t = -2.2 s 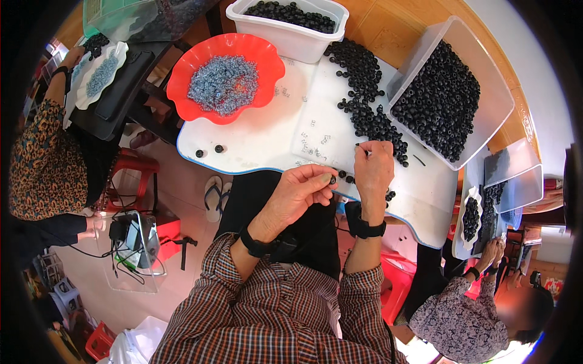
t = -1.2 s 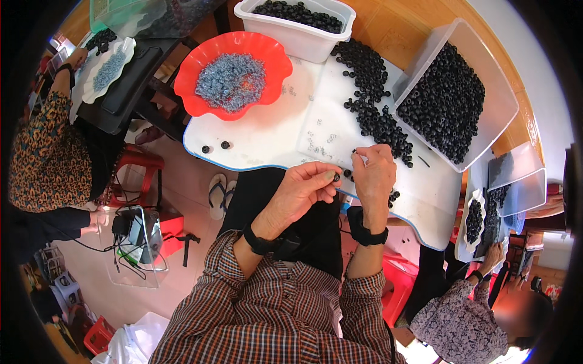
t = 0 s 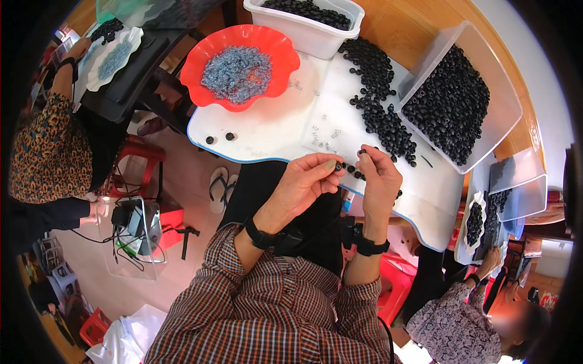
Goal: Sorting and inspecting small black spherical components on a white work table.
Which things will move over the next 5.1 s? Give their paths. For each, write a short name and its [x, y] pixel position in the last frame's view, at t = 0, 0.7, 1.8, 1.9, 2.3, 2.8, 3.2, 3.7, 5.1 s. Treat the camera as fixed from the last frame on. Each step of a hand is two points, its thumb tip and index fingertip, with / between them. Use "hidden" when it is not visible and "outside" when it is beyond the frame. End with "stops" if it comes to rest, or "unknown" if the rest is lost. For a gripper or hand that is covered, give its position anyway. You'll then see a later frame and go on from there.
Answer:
small black round mating piece: [362, 152] [349, 164] [345, 165] [345, 165] [345, 165] [344, 165] [344, 164] [340, 169] hidden
left hand: [329, 162]/[340, 159] [331, 157]/[343, 154] [331, 160]/[341, 154] [331, 160]/[341, 154] [334, 162]/[340, 160] [328, 162]/[336, 159] [324, 158]/[339, 154] [330, 164]/[343, 160] [325, 1]/[326, 9]
right hand: [362, 157]/[363, 148] [349, 169]/[351, 161] [344, 169]/[350, 162] [344, 170]/[350, 163] [340, 172]/[342, 167] [341, 172]/[341, 163] [349, 173]/[350, 164] [330, 171]/[336, 158] [362, 176]/[364, 171]

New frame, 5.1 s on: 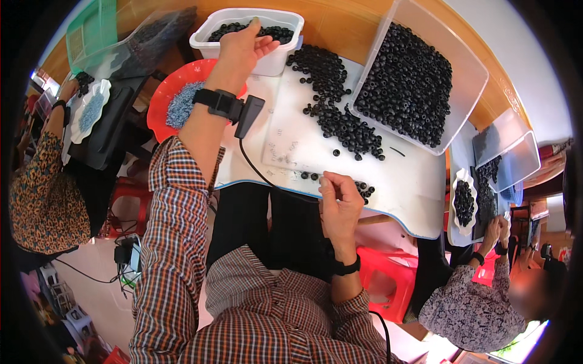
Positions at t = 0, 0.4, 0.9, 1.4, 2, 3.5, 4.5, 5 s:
small black round cap: [305, 175] [305, 175] [306, 180] [306, 186] [292, 186] hidden [258, 171] [256, 173]
left hand: [259, 22]/[263, 29] [268, 75]/[277, 76] [303, 168]/[308, 165] [302, 182]/[307, 178] [287, 180]/[292, 182] unknown
right hand: [326, 181]/[328, 176] [369, 169]/[371, 164] [356, 165]/[360, 162] [311, 188]/[312, 183] [292, 192]/[298, 188] [293, 178]/[293, 174] [275, 175]/[280, 171] [269, 172]/[276, 171]

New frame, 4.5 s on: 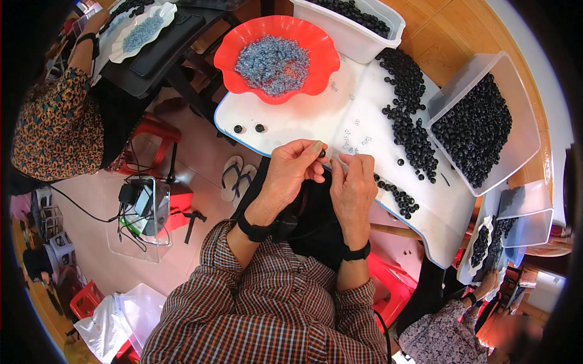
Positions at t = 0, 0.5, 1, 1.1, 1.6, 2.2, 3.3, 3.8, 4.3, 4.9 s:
small black round cap: [322, 153] [319, 153] [317, 153] [316, 153] [314, 153] [303, 146] [327, 182] hidden hidden [330, 186]
right hand: [338, 162]/[345, 160] [331, 157]/[339, 158] [331, 155]/[337, 155] [333, 154]/[338, 153] [330, 154]/[333, 150] [324, 152]/[326, 147] [332, 187]/[334, 183] [336, 192]/[340, 187] [343, 186]/[345, 184] [353, 163]/[357, 164]

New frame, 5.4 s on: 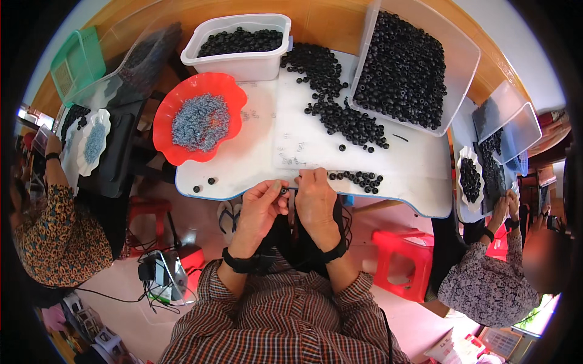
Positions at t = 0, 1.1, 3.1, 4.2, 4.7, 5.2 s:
small black round cap: [283, 190] [307, 179] hidden [295, 180] [268, 76] hidden
small black round mating piece: hidden [316, 175] hidden [297, 180] [270, 77] hidden
left hand: [276, 184]/[286, 183] [297, 172]/[310, 173] [300, 185]/[307, 180] [287, 179]/[299, 173] [260, 70]/[271, 77] [298, 95]/[295, 99]
right hand: [302, 182]/[304, 177] [323, 182]/[324, 178] [309, 188]/[312, 184] [304, 188]/[306, 182] [310, 189]/[311, 183] [314, 185]/[316, 180]

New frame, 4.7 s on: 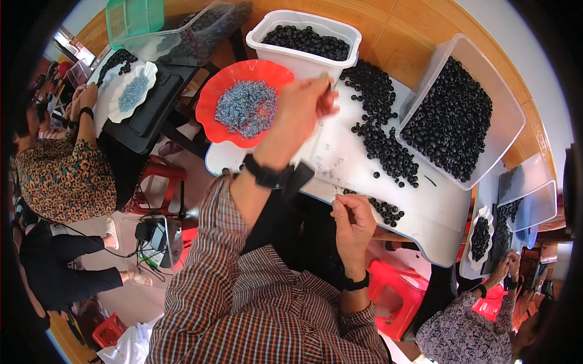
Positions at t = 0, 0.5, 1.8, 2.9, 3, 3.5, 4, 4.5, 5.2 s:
small black round cap: [376, 175] [376, 175] [376, 175] [370, 183] [368, 184] [351, 193] hidden hidden [348, 207]
left hand: [324, 76]/[332, 85] [352, 111]/[347, 113] [368, 187]/[370, 183] [369, 182]/[370, 180] [365, 180]/[368, 179] [345, 183]/[353, 185] [340, 195]/[345, 195] [340, 201]/[348, 199] [342, 202]/[349, 199]
right hand: [336, 204]/[340, 198] [341, 201]/[344, 197] [369, 198]/[370, 192] [378, 200]/[379, 196] [377, 200]/[378, 196] [356, 200]/[358, 194] [346, 206]/[348, 204] [348, 207]/[348, 206] [396, 188]/[399, 183]

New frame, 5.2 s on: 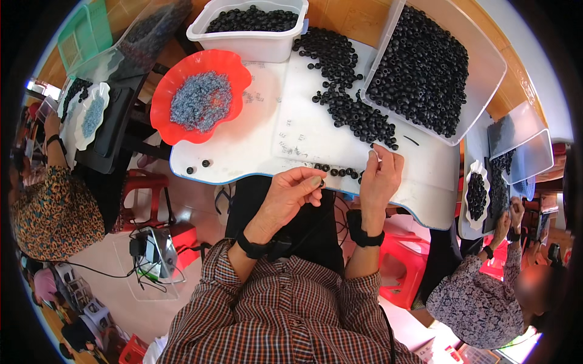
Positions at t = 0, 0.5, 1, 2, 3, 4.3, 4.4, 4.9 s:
small black round cap: [322, 184] [322, 184] [324, 172] [315, 170] [316, 171] hidden hidden [310, 178]
small black round mating piece: hidden hidden [338, 163] [322, 167] hidden hidden hidden [316, 176]
left hand: [315, 179]/[323, 174] [315, 180]/[324, 174] [315, 169]/[325, 165] [304, 164]/[316, 161] [308, 169]/[317, 161] [302, 172]/[309, 169] stops
right hand: [374, 155]/[376, 149] [375, 150]/[377, 145] [343, 165]/[341, 163] [327, 170]/[324, 166] unknown

